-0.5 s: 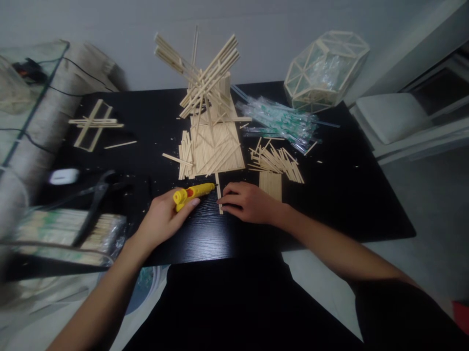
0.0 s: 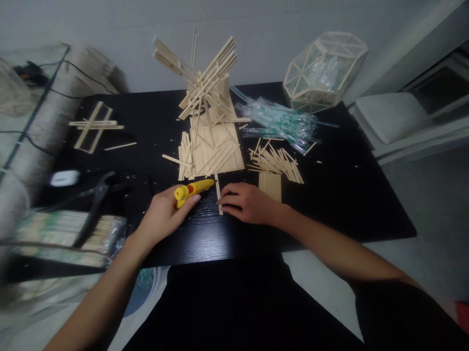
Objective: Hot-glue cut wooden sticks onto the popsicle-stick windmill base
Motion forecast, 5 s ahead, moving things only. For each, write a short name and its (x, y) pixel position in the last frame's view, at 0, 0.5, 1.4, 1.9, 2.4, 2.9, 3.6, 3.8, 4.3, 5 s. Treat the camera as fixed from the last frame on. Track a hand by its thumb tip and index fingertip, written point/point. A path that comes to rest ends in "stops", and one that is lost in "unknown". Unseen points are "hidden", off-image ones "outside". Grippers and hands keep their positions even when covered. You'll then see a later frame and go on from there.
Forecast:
yellow hot glue gun: (193, 189) (191, 200) (156, 182) stops
left hand: (198, 196)/(191, 201) (195, 208)/(186, 214) (162, 193)/(152, 177) (216, 209)/(216, 191) (220, 218)/(220, 188) (219, 214)/(220, 187) stops
right hand: (222, 208)/(217, 206) (222, 207)/(218, 205) (222, 216)/(218, 210) (222, 216)/(217, 198) (223, 215)/(216, 191) (222, 215)/(215, 186) (220, 216)/(214, 187) (220, 216)/(215, 188) stops

